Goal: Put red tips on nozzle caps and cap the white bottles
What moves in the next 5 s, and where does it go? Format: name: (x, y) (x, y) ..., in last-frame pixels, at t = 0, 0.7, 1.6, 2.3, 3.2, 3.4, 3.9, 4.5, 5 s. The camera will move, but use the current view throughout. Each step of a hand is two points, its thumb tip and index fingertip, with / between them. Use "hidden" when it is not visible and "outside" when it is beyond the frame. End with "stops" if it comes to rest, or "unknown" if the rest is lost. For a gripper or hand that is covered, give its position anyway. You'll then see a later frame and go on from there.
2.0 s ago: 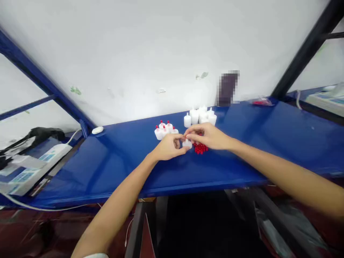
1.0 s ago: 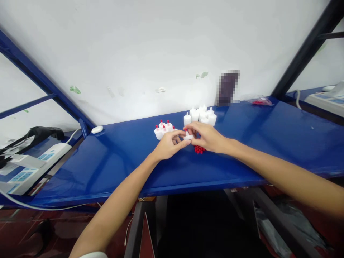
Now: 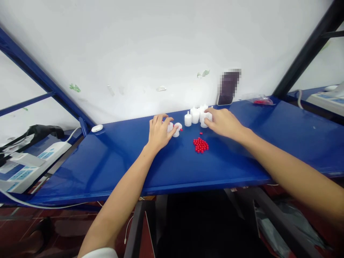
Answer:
white nozzle cap: (207, 117) hidden hidden hidden (204, 118) (192, 125) (185, 135) (186, 140) (188, 140)
small red tip: (181, 130) (178, 122) (171, 122) stops
small red tip: (201, 133) (201, 133) (201, 133) (201, 133) (201, 133) (201, 133) (201, 133) (195, 128) (188, 132)
left hand: (177, 127)/(174, 122) (173, 123)/(170, 126) (144, 120)/(150, 124) (147, 120)/(153, 126) (190, 146)/(186, 151) (193, 142)/(190, 132) (191, 137)/(190, 139) (193, 142)/(189, 144) (195, 145)/(190, 142)
right hand: (206, 119)/(205, 113) (188, 128)/(182, 120) (173, 123)/(172, 126) (172, 125)/(167, 124) (206, 113)/(205, 115) (196, 121)/(194, 123) (193, 127)/(190, 128) (195, 130)/(195, 130) (190, 132)/(188, 133)

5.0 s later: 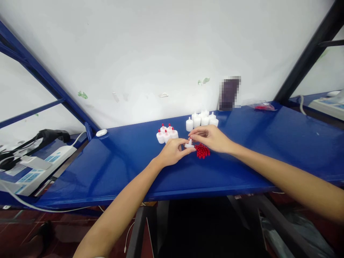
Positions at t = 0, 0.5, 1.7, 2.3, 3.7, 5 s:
white nozzle cap: (189, 145) (191, 139) (189, 145) (185, 151) (173, 144) (173, 144)
white nozzle cap: hidden hidden hidden (210, 124) (190, 146) (191, 142)
small red tip: (189, 137) (190, 134) (188, 137) (184, 146) (173, 139) (173, 139)
small red tip: hidden hidden hidden hidden (197, 142) (189, 135)
left hand: (196, 150)/(192, 147) (193, 146)/(192, 142) (195, 147)/(193, 148) (188, 155)/(184, 149) (196, 146)/(191, 155) (195, 142)/(194, 149)
right hand: (191, 137)/(189, 138) (192, 142)/(186, 134) (188, 147)/(187, 140) (207, 125)/(206, 120) (205, 142)/(198, 144) (193, 146)/(188, 135)

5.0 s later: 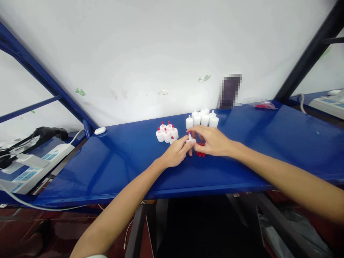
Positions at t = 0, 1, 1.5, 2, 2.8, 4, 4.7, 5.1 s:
white nozzle cap: (191, 140) (174, 130) (173, 133) (170, 134) (170, 134) hidden (168, 134) (168, 134)
white nozzle cap: hidden (205, 129) (205, 129) (205, 130) (204, 130) (190, 136) (188, 143) (189, 144)
small red tip: (189, 133) (172, 125) (172, 128) hidden hidden hidden (166, 129) (166, 129)
left hand: (195, 141)/(194, 148) (180, 131)/(178, 123) (179, 141)/(172, 136) (177, 137)/(173, 136) (175, 137)/(176, 136) (192, 142)/(188, 134) (193, 148)/(189, 147) (195, 148)/(190, 149)
right hand: (193, 144)/(188, 134) (198, 131)/(195, 123) (205, 128)/(203, 124) (207, 127)/(205, 129) (206, 127)/(205, 129) (195, 132)/(192, 135) (196, 141)/(195, 144) (196, 138)/(196, 140)

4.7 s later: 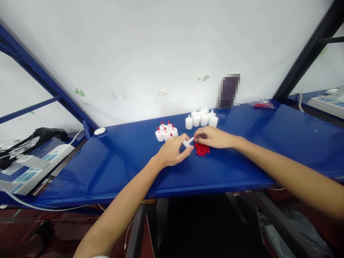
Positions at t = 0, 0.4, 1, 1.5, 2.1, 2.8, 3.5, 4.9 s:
white nozzle cap: (188, 143) (188, 144) (186, 143) (188, 141) (186, 139) (194, 146) (164, 127) (167, 131)
white nozzle cap: hidden hidden hidden hidden hidden (213, 118) (213, 116) (199, 130)
small red tip: (196, 140) (195, 137) (193, 137) (192, 134) (190, 132) (175, 126) (162, 121) (166, 126)
left hand: (192, 148)/(188, 147) (194, 147)/(189, 149) (194, 147)/(187, 149) (194, 144)/(192, 142) (193, 141)/(192, 143) (200, 147)/(193, 155) (168, 130)/(164, 124) (174, 135)/(177, 129)
right hand: (196, 141)/(195, 143) (196, 137)/(195, 140) (192, 133)/(192, 136) (193, 134)/(192, 136) (187, 142)/(191, 136) (194, 150)/(199, 148) (215, 113)/(219, 116) (200, 127)/(204, 131)

